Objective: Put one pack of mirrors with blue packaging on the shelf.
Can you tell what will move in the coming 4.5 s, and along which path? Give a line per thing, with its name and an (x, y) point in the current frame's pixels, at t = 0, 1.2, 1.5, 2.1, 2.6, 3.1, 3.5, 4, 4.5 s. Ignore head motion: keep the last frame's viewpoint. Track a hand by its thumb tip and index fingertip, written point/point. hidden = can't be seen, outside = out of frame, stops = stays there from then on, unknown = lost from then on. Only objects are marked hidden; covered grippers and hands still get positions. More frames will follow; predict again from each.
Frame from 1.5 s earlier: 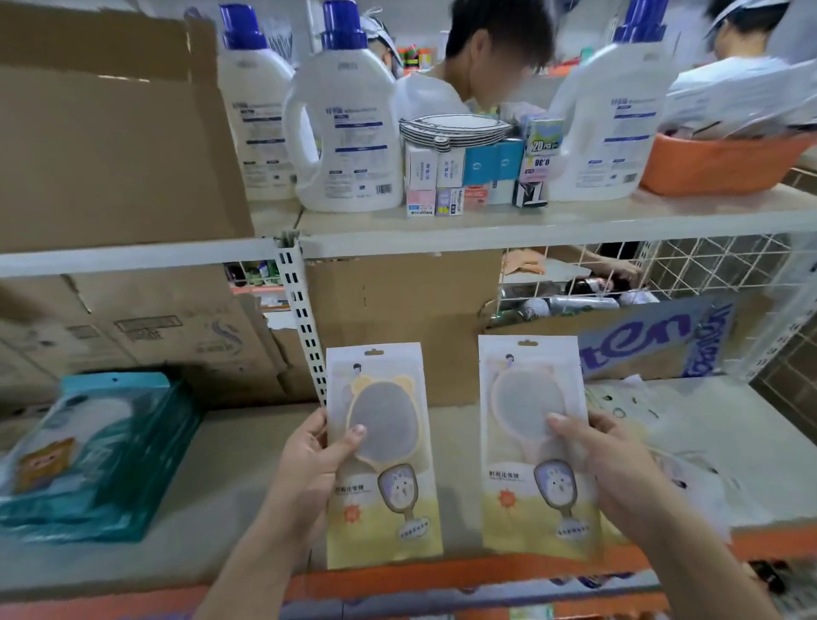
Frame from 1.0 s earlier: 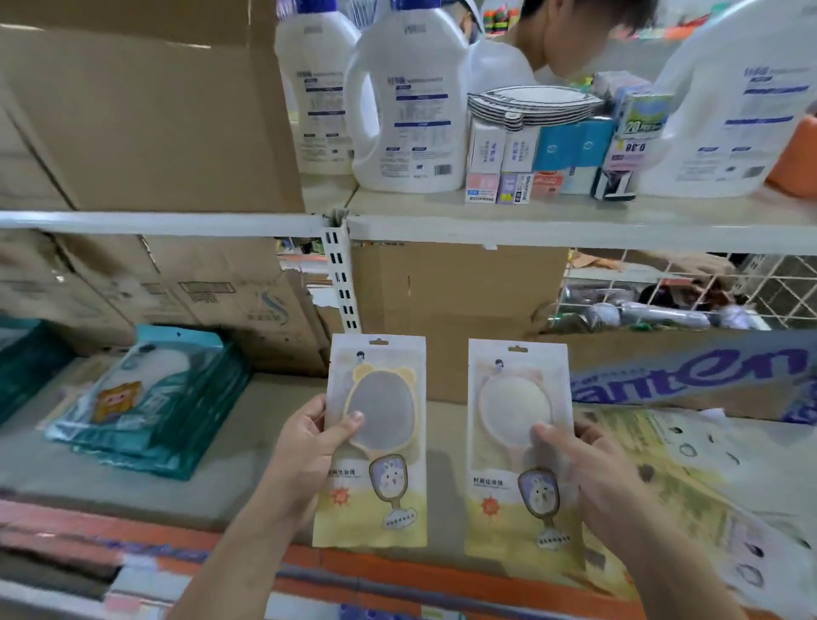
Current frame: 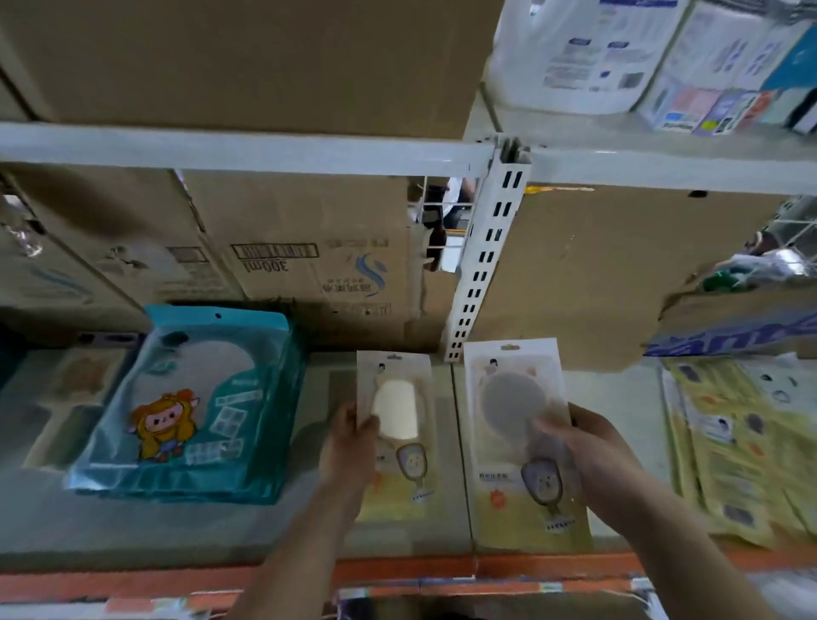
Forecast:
yellow-packaged hand mirror with pink frame: (525, 444) (480, 447) (469, 443) (394, 421) (390, 423) (390, 423) (390, 422) (388, 421) (389, 411)
left hand: (372, 416)/(370, 408) (367, 406)/(351, 402) (363, 428)/(357, 404) (330, 457)/(329, 415) (326, 454)/(325, 415) (329, 450)/(327, 410) (327, 457)/(325, 416) (325, 468)/(327, 429) (305, 477)/(307, 424)
right hand: (533, 422)/(525, 419) (491, 429)/(479, 430) (480, 423)/(468, 425) (407, 403)/(403, 410) (401, 409)/(420, 421) (404, 407)/(417, 420) (403, 405)/(416, 419) (406, 397)/(418, 416) (422, 459)/(440, 456)

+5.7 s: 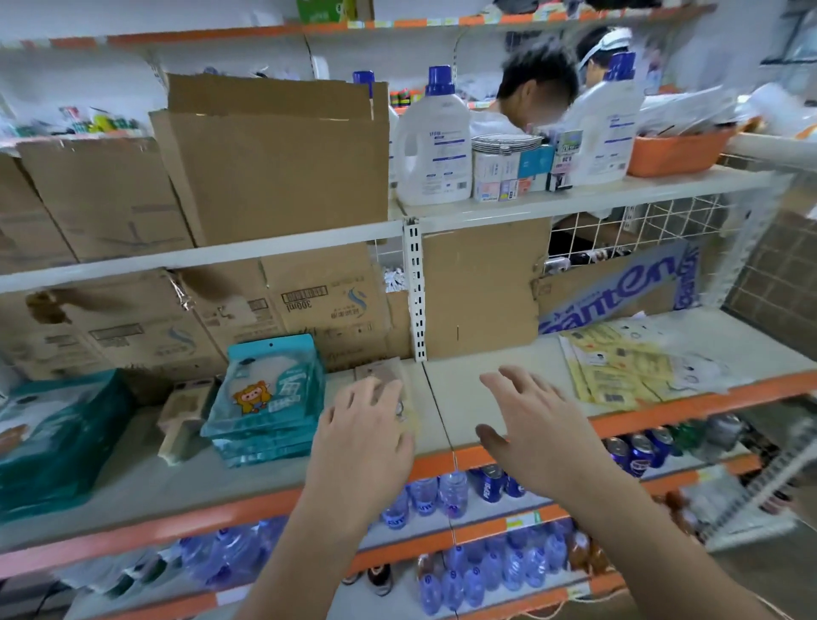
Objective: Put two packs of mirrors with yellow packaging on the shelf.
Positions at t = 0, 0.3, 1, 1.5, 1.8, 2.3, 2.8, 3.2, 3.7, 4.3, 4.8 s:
yellow-packaged hand mirror with pink frame: hidden hidden (662, 367) (662, 367) (662, 368) (660, 357) (530, 339) (483, 353) (519, 393) (530, 379) (524, 387)
yellow-packaged hand mirror with pale blue frame: hidden hidden (616, 384) (616, 384) (616, 384) (616, 384) (616, 384) (616, 384) (616, 384) (623, 379) (641, 389)
left hand: (410, 415)/(400, 372) (445, 419)/(439, 379) (587, 387)/(580, 363) (634, 355)/(621, 339) (641, 334)/(629, 319) (606, 317)/(594, 301) (503, 323)/(497, 311) (474, 316)/(460, 305) (508, 345)/(494, 332) (525, 367)/(507, 356) (544, 381)/(508, 357)
right hand: (478, 421)/(483, 370) (521, 426)/(530, 382) (655, 391)/(663, 376) (681, 363)/(685, 360) (668, 366)/(670, 350) (665, 353)/(683, 335) (534, 335)/(535, 335) (497, 345)/(494, 346) (541, 388)/(532, 385) (592, 367)/(591, 352) (624, 375)/(653, 356)

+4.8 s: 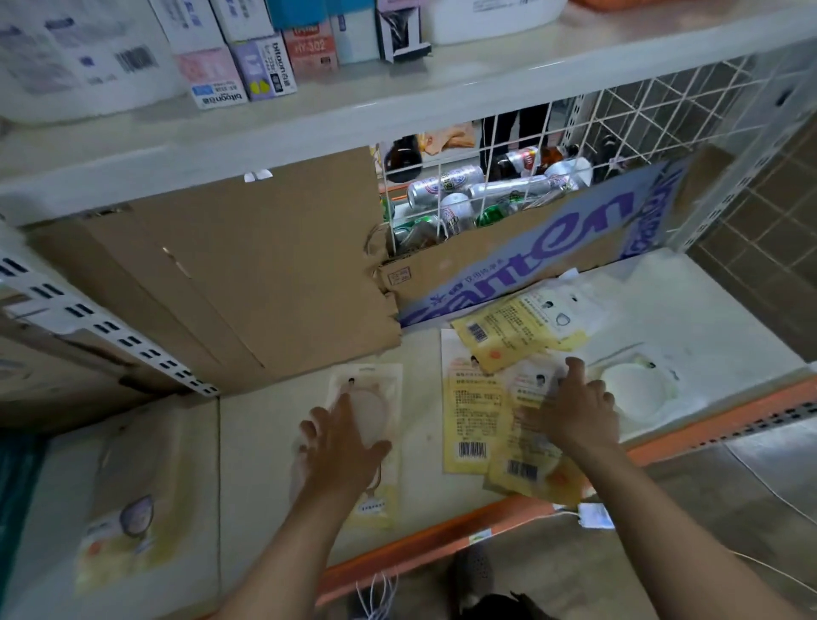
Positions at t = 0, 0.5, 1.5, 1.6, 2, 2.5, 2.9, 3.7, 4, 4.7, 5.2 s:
yellow-packaged hand mirror with pink frame: (364, 444) (337, 467) (256, 503) (258, 502) (267, 503) (162, 486) (61, 489) (8, 606) outside (98, 510) (151, 483)
yellow-packaged hand mirror with pale blue frame: (541, 432) (497, 443) (377, 484) (381, 482) (381, 480) (344, 445) (301, 423) (275, 514) (132, 520) (172, 505) (216, 487)
left hand: (391, 438)/(344, 391) (354, 463)/(299, 414) (246, 491)/(228, 463) (244, 488)/(224, 457) (250, 487)/(227, 455) (142, 474)/(126, 437) (9, 484)/outside outside outside (62, 504)/(51, 479) (115, 479)/(117, 464)
right hand: (518, 412)/(568, 373) (495, 431)/(540, 379) (339, 456)/(370, 404) (361, 458)/(394, 405) (367, 459)/(387, 451) (348, 413)/(348, 400) (318, 368)/(314, 345) (281, 453)/(279, 423) (146, 462)/(150, 438) (180, 465)/(179, 459) (220, 454)/(221, 444)

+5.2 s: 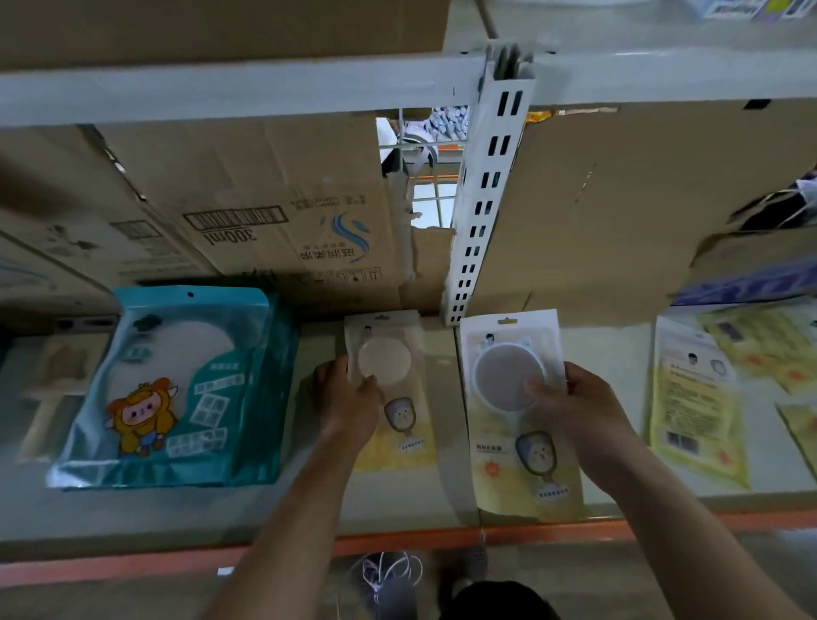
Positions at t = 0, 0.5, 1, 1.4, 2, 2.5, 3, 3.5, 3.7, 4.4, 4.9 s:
yellow-packaged hand mirror with pink frame: (389, 391) (388, 393) (348, 403) hidden hidden hidden hidden hidden hidden hidden hidden
yellow-packaged hand mirror with pale blue frame: (520, 414) (494, 399) (406, 390) (389, 391) stops
left hand: (375, 378)/(356, 365) (364, 380)/(362, 357) (339, 443)/(326, 398) (326, 456)/(315, 410) (331, 470)/(324, 420) (322, 438)/(326, 391) outside unknown
right hand: (528, 384)/(524, 374) (503, 364)/(494, 360) (413, 362)/(412, 364) (397, 360)/(416, 374) (390, 364)/(415, 363) (424, 385)/(450, 370) outside/(646, 583) outside outside outside outside

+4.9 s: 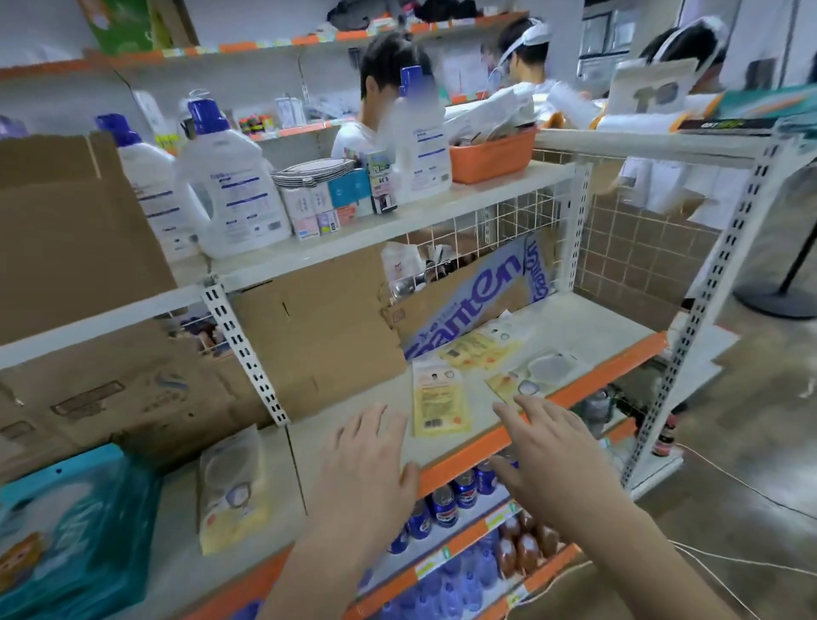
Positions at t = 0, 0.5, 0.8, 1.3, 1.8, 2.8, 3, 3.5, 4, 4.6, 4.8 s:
yellow-packaged hand mirror with yellow frame: (439, 395) (439, 395) (439, 395) (439, 395) (441, 404) (411, 414) (413, 425) (434, 417) (450, 410) (461, 399) (471, 394)
yellow-packaged hand mirror with green frame: (539, 376) (539, 376) (539, 376) (539, 376) (539, 376) (539, 376) (539, 376) (539, 383) (524, 395) (530, 387) (520, 388)
left hand: (420, 449)/(411, 398) (451, 398)/(440, 367) (441, 390)/(431, 365) (432, 394)/(416, 375) (414, 400)/(402, 381) (371, 417)/(359, 396) (383, 427)/(365, 410) (435, 400)/(399, 391) (463, 389)/(420, 377) (456, 383)/(429, 353) (464, 376)/(432, 354)
right hand: (489, 450)/(493, 404) (506, 398)/(506, 371) (501, 379)/(504, 354) (448, 389)/(467, 381) (439, 405)/(452, 378) (395, 413)/(401, 409) (397, 434)/(403, 424) (511, 383)/(516, 371) (526, 378)/(531, 359) (539, 368)/(558, 348) (533, 358)/(559, 350)

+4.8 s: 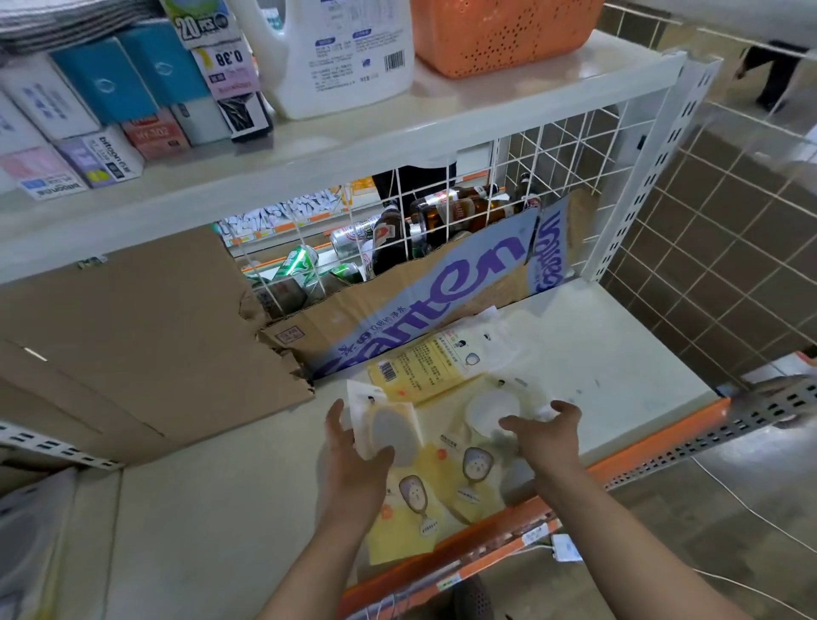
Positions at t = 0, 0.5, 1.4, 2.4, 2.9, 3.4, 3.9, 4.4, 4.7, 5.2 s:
yellow-packaged hand mirror with yellow frame: (393, 470) (392, 476) outside outside outside outside outside (2, 582) (16, 580) (1, 585)
yellow-packaged hand mirror with green frame: (479, 444) (462, 442) (320, 548) (255, 613) (77, 593) (17, 592) (94, 573) (100, 559) (97, 560) (68, 571)
left hand: (384, 451)/(340, 402) (379, 454)/(351, 430) outside outside outside outside outside outside outside outside
right hand: (504, 423)/(551, 408) (489, 433)/(505, 428) (312, 541)/(295, 519) (239, 598)/(228, 552) (50, 574)/(41, 545) outside (65, 550)/(62, 539) (74, 535)/(66, 533) (71, 536)/(62, 534) (37, 544)/(36, 537)

